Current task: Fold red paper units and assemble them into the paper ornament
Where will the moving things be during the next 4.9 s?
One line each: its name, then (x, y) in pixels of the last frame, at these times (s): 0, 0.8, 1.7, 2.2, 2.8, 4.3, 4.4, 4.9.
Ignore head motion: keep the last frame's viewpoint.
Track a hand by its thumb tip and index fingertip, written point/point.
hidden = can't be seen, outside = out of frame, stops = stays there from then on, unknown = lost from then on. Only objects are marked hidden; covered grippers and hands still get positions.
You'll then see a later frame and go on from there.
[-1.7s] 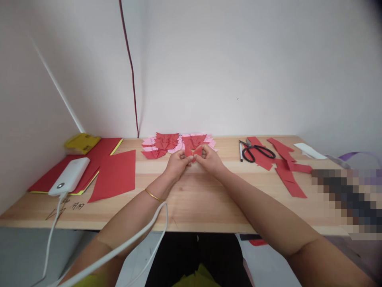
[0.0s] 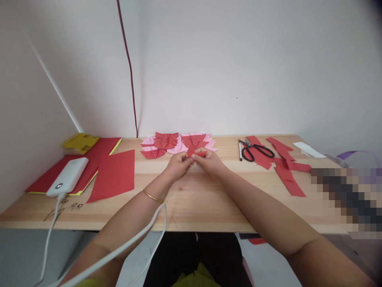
left hand: (195, 160)/(192, 162) (196, 159)/(192, 162) (190, 154)/(192, 157) (190, 155)/(188, 150) (194, 156)/(191, 154) (193, 162)/(190, 164) stops
right hand: (191, 156)/(196, 158) (197, 148)/(197, 158) (195, 152)/(195, 154) (199, 145)/(196, 150) (193, 154)/(194, 155) (196, 161)/(193, 159) stops

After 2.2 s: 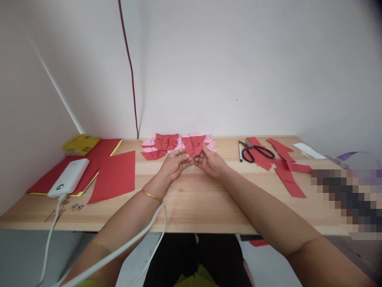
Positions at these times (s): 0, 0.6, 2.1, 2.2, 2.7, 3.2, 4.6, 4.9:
left hand: (190, 156)/(188, 151) (194, 157)/(191, 155) (193, 163)/(191, 165) (193, 164)/(190, 166) (192, 165)/(190, 165) (193, 164)/(191, 164) (194, 160)/(189, 160) (196, 159)/(191, 161)
right hand: (200, 146)/(196, 151) (194, 155)/(195, 156) (196, 162)/(193, 160) (196, 163)/(193, 162) (196, 164)/(191, 162) (195, 165)/(191, 163) (194, 156)/(195, 156) (194, 158)/(195, 156)

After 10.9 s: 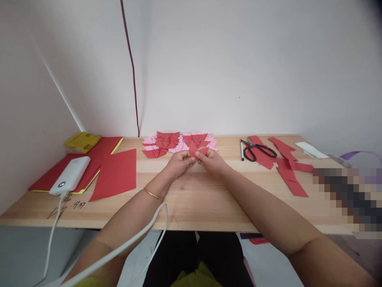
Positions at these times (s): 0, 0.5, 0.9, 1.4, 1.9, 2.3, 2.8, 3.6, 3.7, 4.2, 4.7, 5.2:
left hand: (197, 159)/(192, 162) (195, 156)/(189, 159) (194, 154)/(193, 154) (195, 156)/(195, 154) (197, 157)/(196, 157) (197, 157)/(196, 159) (196, 157)/(196, 155) stops
right hand: (195, 153)/(200, 161) (195, 153)/(198, 157) (195, 155)/(192, 153) (195, 155)/(193, 154) (195, 156)/(195, 156) (195, 154)/(196, 156) (195, 157)/(194, 155) stops

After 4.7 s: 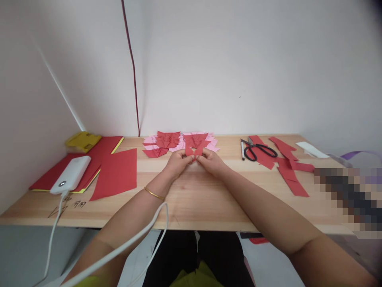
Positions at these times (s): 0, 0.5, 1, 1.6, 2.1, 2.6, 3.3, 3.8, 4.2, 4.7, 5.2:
left hand: (196, 157)/(196, 156) (196, 156)/(195, 155) (197, 159)/(195, 159) (196, 159)/(192, 161) (194, 156)/(192, 157) (197, 158)/(194, 158) (198, 158)/(194, 160) (197, 158)/(192, 160) (194, 157)/(191, 154) (190, 153)/(188, 148) (197, 157)/(189, 159)
right hand: (198, 158)/(195, 158) (197, 158)/(193, 156) (198, 156)/(196, 154) (197, 154)/(199, 157) (194, 157)/(194, 157) (196, 155)/(196, 155) (196, 154)/(199, 159) (196, 153)/(199, 158) (198, 151)/(198, 151) (204, 143)/(197, 145) (195, 155)/(197, 156)

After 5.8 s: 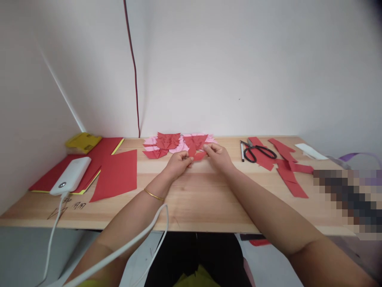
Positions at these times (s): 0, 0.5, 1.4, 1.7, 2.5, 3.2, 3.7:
right hand: (204, 146)/(204, 152) (205, 146)/(206, 152) (199, 160)/(198, 159) (198, 160)/(199, 159) (198, 158)/(201, 153) (197, 157)/(199, 152) (201, 150)/(200, 150)

